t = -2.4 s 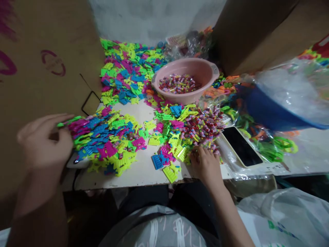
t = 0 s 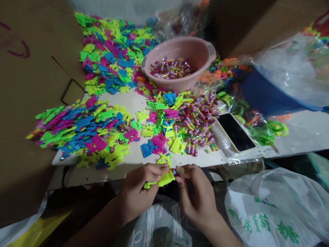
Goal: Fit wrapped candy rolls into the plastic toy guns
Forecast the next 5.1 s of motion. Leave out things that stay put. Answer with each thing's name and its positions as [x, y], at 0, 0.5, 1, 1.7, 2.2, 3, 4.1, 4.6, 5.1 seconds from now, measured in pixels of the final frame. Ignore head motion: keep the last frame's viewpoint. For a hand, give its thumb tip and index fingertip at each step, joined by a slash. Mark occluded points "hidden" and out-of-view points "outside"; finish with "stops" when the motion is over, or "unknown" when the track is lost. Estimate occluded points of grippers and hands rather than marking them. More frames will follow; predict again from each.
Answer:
yellow plastic toy gun: [161, 180] [154, 184] [105, 160] [33, 125] stops
blue plastic toy gun: [148, 149] [148, 149] [148, 149] [141, 153] [157, 159] [161, 170] [156, 188] [153, 192] [160, 195]
wrapped candy roll: [174, 172] [165, 183] hidden hidden hidden hidden hidden hidden hidden
wrapped candy roll: hidden hidden hidden hidden [180, 156] [171, 169] [171, 181] [170, 184] [174, 188]
left hand: [160, 177]/[160, 186] [151, 180]/[150, 185] unknown
right hand: [180, 178]/[177, 182] [169, 185]/[167, 185] [192, 151]/[187, 148] [188, 160]/[180, 154] [181, 159]/[177, 156] [176, 170]/[175, 175] [178, 187]/[170, 189] [178, 193]/[167, 190] [179, 198]/[172, 195]

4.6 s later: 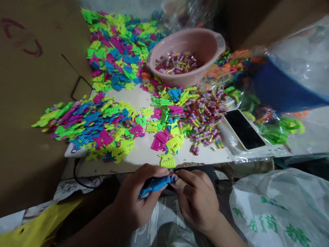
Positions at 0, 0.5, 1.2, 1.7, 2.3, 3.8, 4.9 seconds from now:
blue plastic toy gun: [156, 185] [163, 188] [163, 201] [159, 191] [163, 190] [155, 174] [152, 179]
wrapped candy roll: [174, 178] [177, 182] [178, 197] [172, 184] [176, 182] [177, 174] [178, 171]
left hand: [159, 181]/[168, 177] [165, 182]/[170, 183] [167, 194]/[172, 202] [158, 185]/[164, 188] [164, 186]/[170, 185] [160, 173]/[161, 169] [157, 177]/[160, 177]
right hand: [181, 187]/[170, 183] [183, 192]/[175, 189] [184, 197]/[174, 198] [183, 196]/[173, 192] [183, 196]/[174, 191] [181, 179]/[179, 179] [181, 179]/[179, 181]

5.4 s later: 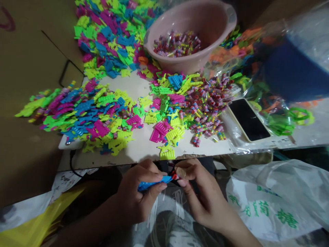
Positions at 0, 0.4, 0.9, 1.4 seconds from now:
blue plastic toy gun: [155, 183] [155, 179] [160, 168] [162, 189]
left hand: [161, 180]/[165, 182] [161, 172]/[154, 178] [164, 162]/[158, 163] [168, 178]/[158, 182]
right hand: [182, 180]/[181, 186] [179, 183]/[173, 185] [161, 179]/[171, 168] [155, 202]/[171, 190]

